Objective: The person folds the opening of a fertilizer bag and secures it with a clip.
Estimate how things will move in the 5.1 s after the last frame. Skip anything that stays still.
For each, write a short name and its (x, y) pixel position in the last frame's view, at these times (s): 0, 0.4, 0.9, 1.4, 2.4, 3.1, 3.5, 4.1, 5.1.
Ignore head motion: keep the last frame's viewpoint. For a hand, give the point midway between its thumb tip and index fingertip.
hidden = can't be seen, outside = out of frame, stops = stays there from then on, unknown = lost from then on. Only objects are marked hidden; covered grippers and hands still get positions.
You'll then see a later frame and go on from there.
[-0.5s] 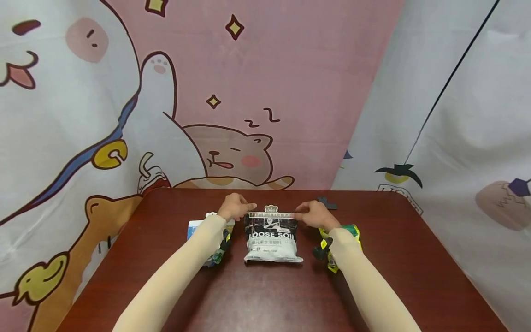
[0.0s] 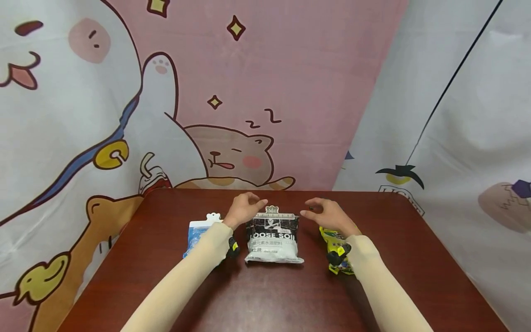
yellow and green fertilizer bag: (340, 248) (340, 248) (340, 248) (340, 248) (344, 250) (344, 249) (344, 247) (341, 241) (341, 234)
left hand: (269, 201) (289, 201) (306, 208) (314, 219) (327, 229) (329, 232) (330, 232) (328, 222) (329, 220)
right hand: (310, 208) (326, 208) (349, 209) (368, 215) unknown

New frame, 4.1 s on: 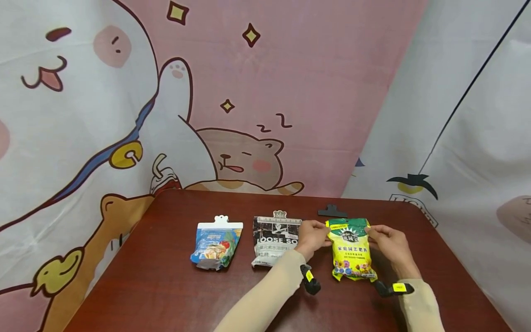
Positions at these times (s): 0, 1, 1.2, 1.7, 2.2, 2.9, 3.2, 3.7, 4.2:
left hand: (336, 229) (338, 227) (338, 229) (339, 230) (339, 225) (343, 232) (343, 234) (342, 236) (348, 238)
right hand: (374, 229) (380, 228) (380, 231) (381, 235) (381, 231) (376, 233) (373, 235) (373, 240) (368, 239)

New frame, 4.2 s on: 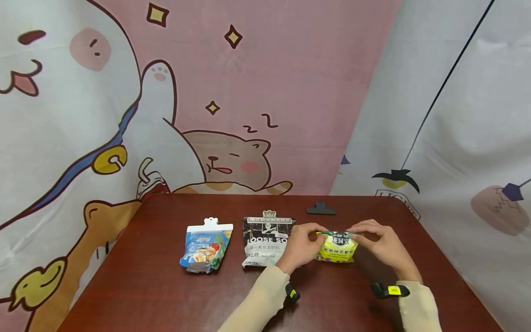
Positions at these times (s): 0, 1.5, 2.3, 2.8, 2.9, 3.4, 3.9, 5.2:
left hand: (336, 235) (342, 236) (339, 237) (336, 236) (336, 236) (333, 236) (331, 235) (332, 224)

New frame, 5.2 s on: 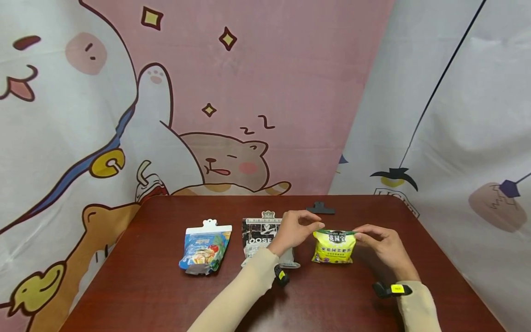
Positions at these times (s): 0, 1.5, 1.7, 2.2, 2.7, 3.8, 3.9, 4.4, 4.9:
left hand: (330, 223) (329, 205) (330, 206) (331, 209) (327, 210) (334, 210) (333, 210) (330, 210) (322, 204)

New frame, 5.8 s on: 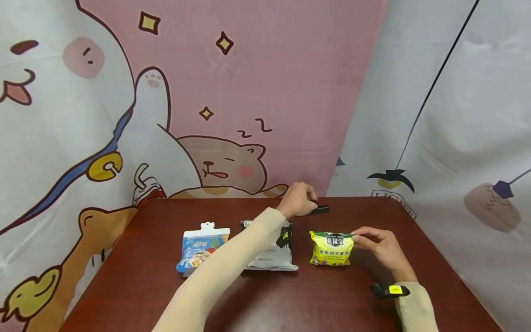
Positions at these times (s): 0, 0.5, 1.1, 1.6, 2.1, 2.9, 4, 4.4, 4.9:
black bag clip: (319, 209) (322, 213) (331, 222) (337, 230) (339, 231) (342, 232) (338, 230) (334, 230) (333, 228)
left hand: (323, 205) (326, 209) (332, 218) (337, 226) (341, 227) (347, 230) (348, 230) (333, 232) (326, 230)

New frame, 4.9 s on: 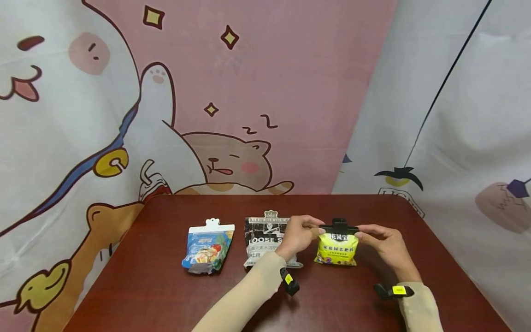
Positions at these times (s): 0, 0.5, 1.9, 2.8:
black bag clip: (339, 227) (337, 224) (328, 225) (327, 225)
left hand: (331, 228) (329, 226) (321, 230) (318, 208)
right hand: (363, 232) (361, 228) (348, 228) (348, 220)

